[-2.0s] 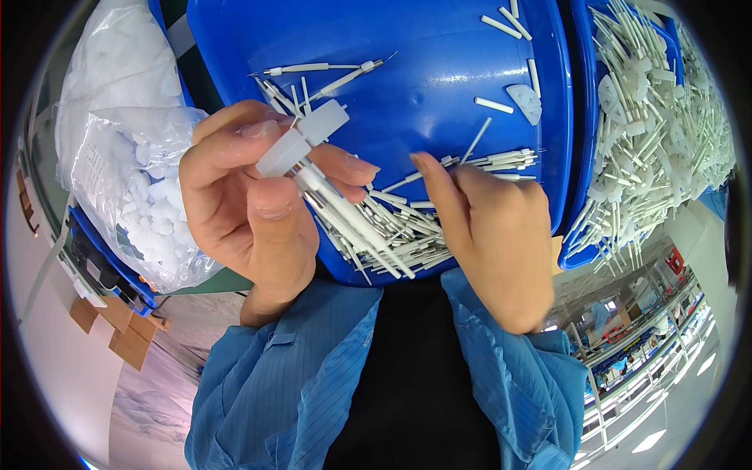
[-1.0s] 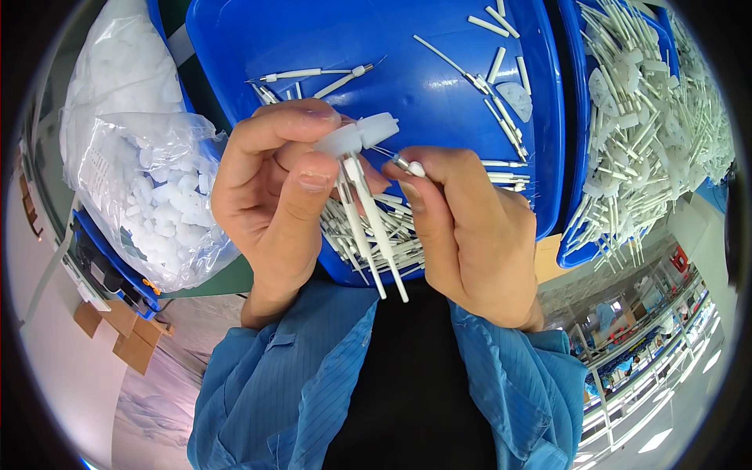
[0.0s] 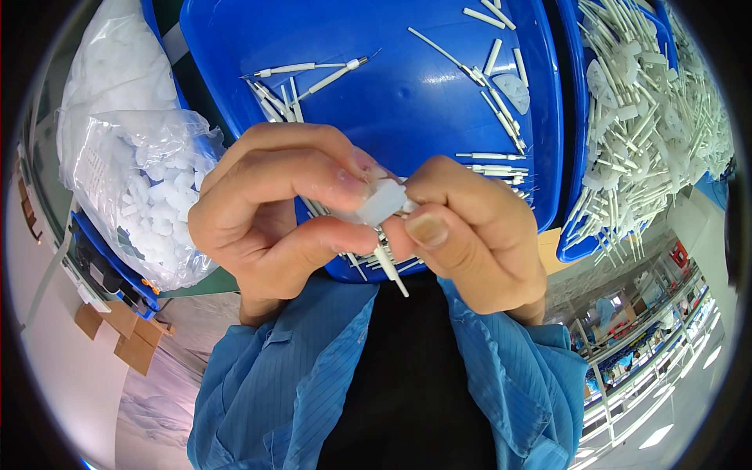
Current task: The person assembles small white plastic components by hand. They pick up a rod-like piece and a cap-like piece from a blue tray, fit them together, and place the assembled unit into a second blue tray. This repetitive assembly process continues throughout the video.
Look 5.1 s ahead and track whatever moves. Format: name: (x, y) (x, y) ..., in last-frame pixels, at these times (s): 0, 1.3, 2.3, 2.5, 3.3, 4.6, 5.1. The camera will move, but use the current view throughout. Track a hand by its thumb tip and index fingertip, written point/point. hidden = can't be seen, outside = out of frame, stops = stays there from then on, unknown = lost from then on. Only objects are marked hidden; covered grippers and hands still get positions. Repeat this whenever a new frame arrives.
white half-round plastic cap with rods: (383, 201) (403, 210) hidden hidden hidden hidden hidden
white half-round plastic cap: hidden hidden hidden (435, 166) (373, 166) (360, 144) (366, 164)
white rod with metal tip: hidden hidden hidden hidden (475, 179) (414, 176) (404, 193)
left hand: (385, 241)/(346, 179) (405, 228)/(383, 190) (426, 193)/(455, 177) (422, 187)/(441, 162) (378, 187)/(345, 140) (356, 172)/(339, 124) (352, 192)/(320, 157)
right hand: (392, 234)/(395, 214) (416, 221)/(408, 171) (566, 199)/(563, 174) (495, 204)/(482, 173) (428, 188)/(438, 133) (401, 193)/(396, 160) (380, 217)/(406, 186)

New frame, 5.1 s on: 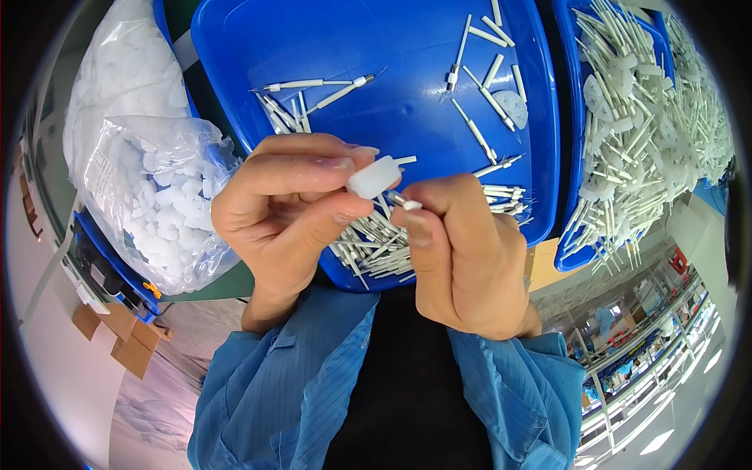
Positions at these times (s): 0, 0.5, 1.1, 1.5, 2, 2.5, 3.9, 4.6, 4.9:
white half-round plastic cap: (374, 177) (378, 162) (381, 185) (395, 195) (396, 233) (430, 275) (411, 221) (366, 182) (359, 172)
white rod with metal tip: (409, 204) (413, 199) (409, 223) (415, 222) (418, 247) hidden hidden (365, 262) (353, 260)
white rod with metal tip: (475, 132) (475, 132) (475, 132) (475, 132) (475, 132) (475, 132) (475, 132) (478, 222) (403, 223)
left hand: (359, 203)/(330, 169) (363, 197)/(332, 155) (359, 195)/(339, 163) (375, 213)/(349, 179) (378, 217)/(368, 205) (411, 260)/(393, 241) (389, 243)/(399, 261) (339, 212)/(339, 155) (320, 196)/(330, 149)
right hand: (385, 227)/(410, 199) (400, 213)/(415, 203) (389, 238)/(416, 225) (401, 228)/(417, 220) (389, 271)/(400, 236) (386, 275)/(413, 256) (423, 226)/(426, 228) (463, 220)/(477, 203) (408, 232)/(400, 212)

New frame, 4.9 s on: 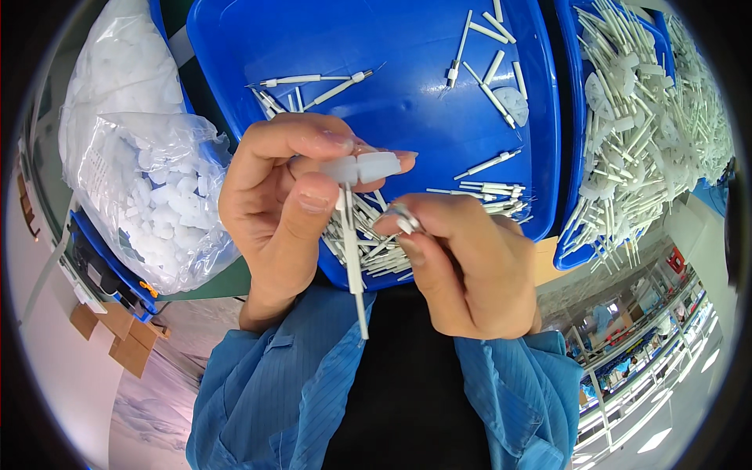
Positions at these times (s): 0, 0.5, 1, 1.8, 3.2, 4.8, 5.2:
white half-round plastic cap: (360, 168) (363, 166) (373, 172) (408, 215) (379, 179) (394, 206) (412, 232)
white rod with metal tip: (353, 258) (384, 248) (377, 247) (402, 277) (384, 257) (383, 282) (370, 273)
white rod with metal tip: (488, 164) (488, 164) (470, 169) (445, 187) (411, 216) (407, 228) (423, 255)
left hand: (319, 192)/(330, 145) (352, 201)/(328, 152) (365, 223)/(339, 164) (416, 261)/(380, 200) (345, 220)/(338, 155) (385, 280)/(345, 202) (397, 306)/(366, 227)
right hand: (408, 230)/(401, 210) (519, 174)/(524, 173) (479, 168)/(476, 154) (445, 204)/(437, 187) (391, 225)/(408, 216) (387, 241)/(400, 209) (378, 253)/(405, 224)

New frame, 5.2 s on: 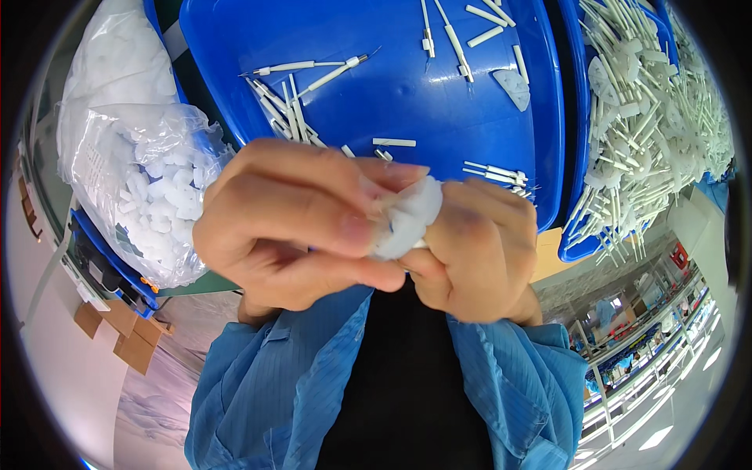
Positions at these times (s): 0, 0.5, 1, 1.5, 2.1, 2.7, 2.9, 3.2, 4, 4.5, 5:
white half-round plastic cap: (407, 219) (423, 188) (317, 138) (329, 146) (354, 154) (349, 149) (346, 146) (321, 146) (411, 149) (411, 148) (429, 164)
white rod with metal tip: (361, 262) (346, 251) (330, 241) (322, 233) (341, 231) (345, 231) (349, 231) (324, 255) (392, 230) (401, 231) (409, 229)
white rod with metal tip: (419, 243) (386, 240) (345, 235) (338, 225) (360, 223) (364, 218) (366, 217) (338, 250) (405, 226) (415, 227) (422, 225)
white rod with metal tip: hidden hidden hidden hidden hidden hidden hidden hidden (448, 189) (474, 193) (458, 190)
left hand: (391, 296)/(356, 213) (407, 227)/(385, 194) (261, 194)/(252, 117) (282, 174)/(289, 121) (323, 176)/(321, 137) (316, 173)/(311, 134) (315, 176)/(311, 130) (270, 190)/(296, 123) (370, 160)/(377, 125) (373, 167)/(374, 126) (403, 188)/(393, 141)
right hand: (373, 241)/(399, 211) (420, 194)/(413, 189) (396, 407)/(384, 372) (304, 449)/(262, 412) (311, 441)/(273, 415) (356, 423)/(322, 405) (379, 420)/(345, 406) (507, 244)/(497, 225) (448, 198)/(456, 177) (450, 188)/(454, 176) (455, 197)/(452, 198)

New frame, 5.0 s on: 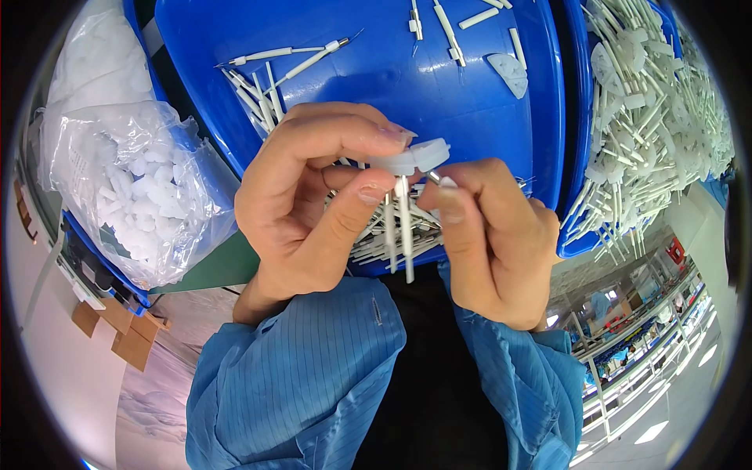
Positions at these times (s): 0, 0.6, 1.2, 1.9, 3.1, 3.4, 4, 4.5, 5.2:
white half-round plastic cap: (412, 157) (401, 195) (400, 223) (573, 289) hidden hidden hidden hidden hidden
white half-round plastic cap: (509, 74) (509, 74) (509, 74) (509, 74) (388, 118) (395, 126) (395, 136) (386, 185) (414, 207)
white rod with metal tip: (405, 226) (396, 260) hidden hidden hidden hidden hidden hidden hidden
white rod with metal tip: (447, 184) (429, 206) hidden hidden hidden hidden hidden hidden hidden
white rod with metal tip: hidden hidden hidden hidden (532, 190) (421, 180) (430, 185) (413, 203) hidden
left hand: (383, 185)/(373, 132) (404, 260)/(362, 181) (408, 259)/(393, 174) (446, 286)/(460, 155) (367, 146)/(364, 80) (370, 155)/(361, 97) (375, 160)/(350, 128) (388, 209)/(358, 165) (411, 259)/(389, 193)
right hand: (443, 193)/(440, 193) (400, 226)/(415, 200) (405, 222)/(407, 190) (623, 294)/(586, 202) (505, 189)/(531, 179) (412, 190)/(414, 155) (413, 201)/(423, 192) (396, 224)/(397, 206) (407, 222)/(402, 187)

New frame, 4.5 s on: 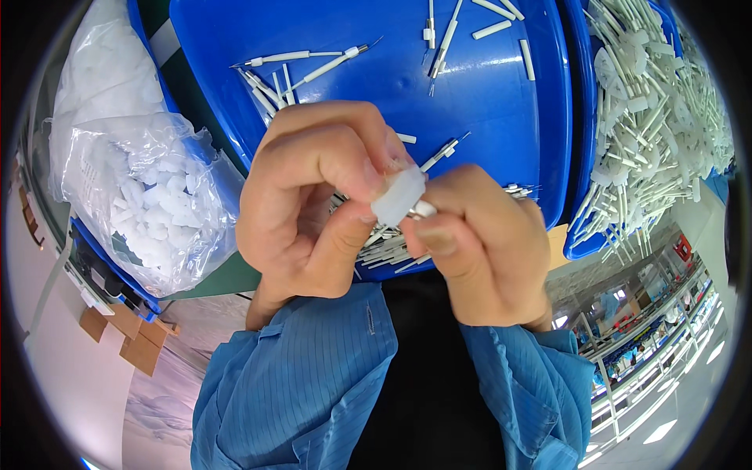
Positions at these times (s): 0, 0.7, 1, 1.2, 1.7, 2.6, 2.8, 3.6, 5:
white half-round plastic cap: (398, 195) (424, 215) (434, 210) (434, 203) (436, 216) (433, 204) (420, 191) (397, 175) (430, 202)
white rod with metal tip: (423, 210) hidden hidden hidden hidden hidden hidden (400, 256) hidden
white rod with metal tip: (439, 155) (439, 155) (439, 155) (439, 155) (439, 155) (523, 183) (496, 191) (427, 206) hidden
left hand: (400, 217)/(371, 176) (421, 264)/(401, 201) (422, 257)/(398, 215) (426, 240)/(411, 209) (410, 236)/(419, 247) (418, 229)/(411, 216) (423, 232)/(400, 202) (371, 211)/(356, 152) (414, 244)/(400, 206)
right hand: (408, 230)/(407, 214) (417, 228)/(411, 195) (417, 244)/(420, 200) (417, 212)/(418, 201) (456, 160)/(474, 174) (468, 188)/(467, 177) (500, 202)/(468, 181) (421, 222)/(428, 226) (429, 240)/(432, 194)

